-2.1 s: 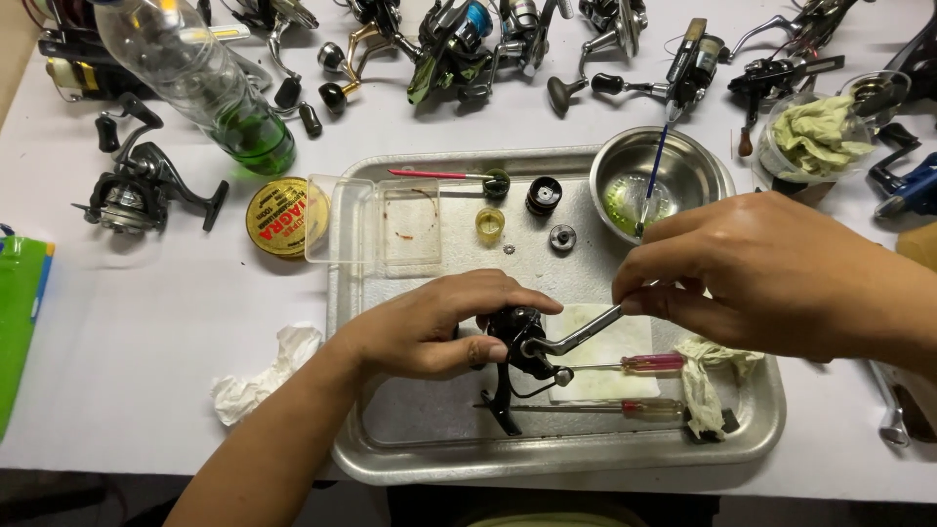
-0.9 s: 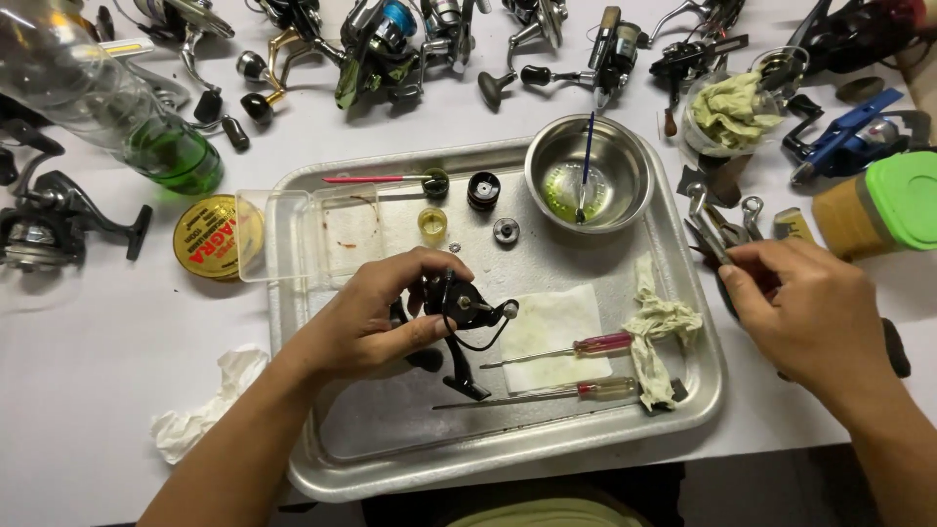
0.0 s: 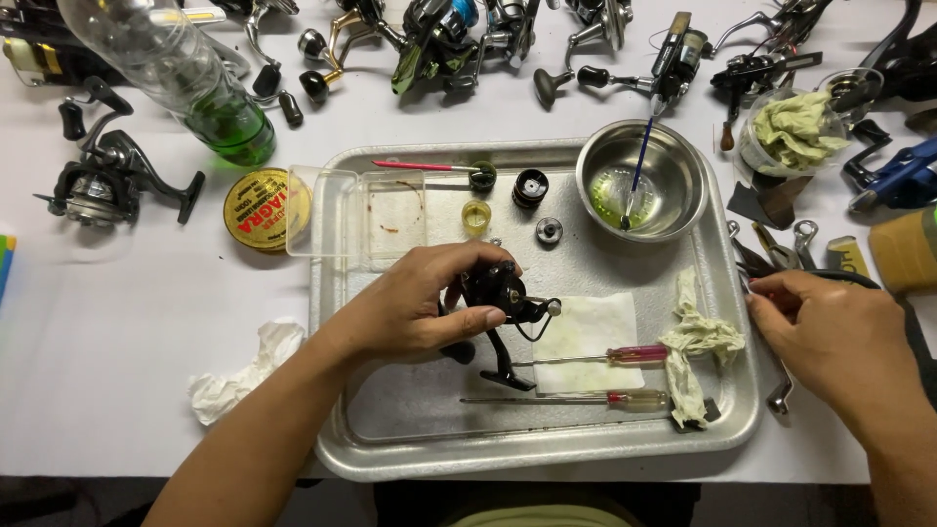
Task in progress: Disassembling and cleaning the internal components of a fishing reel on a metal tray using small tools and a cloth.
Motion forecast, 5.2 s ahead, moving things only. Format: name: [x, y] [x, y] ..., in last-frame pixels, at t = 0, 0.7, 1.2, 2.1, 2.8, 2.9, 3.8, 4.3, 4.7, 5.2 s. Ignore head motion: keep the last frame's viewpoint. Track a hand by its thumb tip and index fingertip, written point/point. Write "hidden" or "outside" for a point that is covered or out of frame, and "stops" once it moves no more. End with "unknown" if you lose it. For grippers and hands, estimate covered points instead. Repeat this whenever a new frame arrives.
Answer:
black fishing reel body: [480, 297] [474, 294] [473, 289] [469, 285] stops
left hand: [500, 315]/[513, 277] [504, 327]/[508, 282] [508, 324]/[511, 267] [497, 296]/[517, 255] [490, 296]/[512, 259] [493, 303]/[512, 259] [498, 302]/[509, 263] stops
right hand: [753, 302]/[757, 296] [524, 302]/[517, 282] [518, 287]/[518, 285] [515, 292]/[512, 281] [516, 297]/[516, 289] [517, 297]/[525, 288] [510, 298]/[516, 288] [513, 290]/[524, 288] [516, 291]/[520, 285] [517, 290]/[526, 281]

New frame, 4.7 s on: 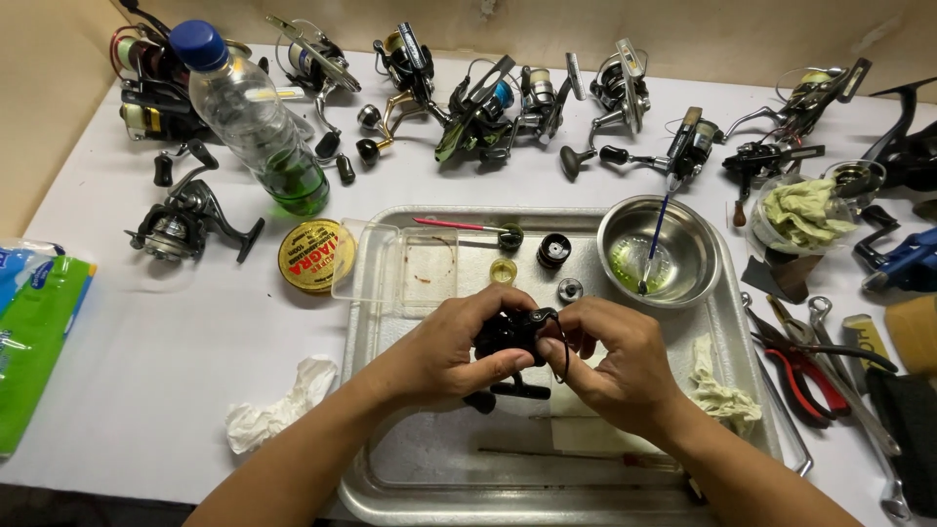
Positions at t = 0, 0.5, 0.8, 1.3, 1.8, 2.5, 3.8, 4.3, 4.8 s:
black fishing reel body: [496, 337] [494, 335] [494, 336] [494, 332] [484, 323] [474, 315] [494, 327] [491, 328] [483, 296]
black reel rotor with bail wire: [530, 332] [529, 329] [529, 330] [529, 326] [514, 321] [504, 315] [536, 331] [533, 335] [612, 290]
left hand: [527, 358]/[533, 318] [527, 353]/[533, 319] [528, 355]/[539, 311] [527, 350]/[538, 309] [518, 334]/[528, 304] [496, 306]/[515, 291] [511, 347]/[518, 305] [505, 358]/[516, 307] [490, 320]/[488, 277]
right hand: [540, 344]/[543, 339] [541, 344]/[549, 335] [541, 331]/[541, 336] [537, 337]/[540, 328] [554, 331]/[557, 325] [558, 324]/[558, 313] [538, 348]/[540, 318] [538, 351]/[534, 332] [598, 322]/[652, 269]

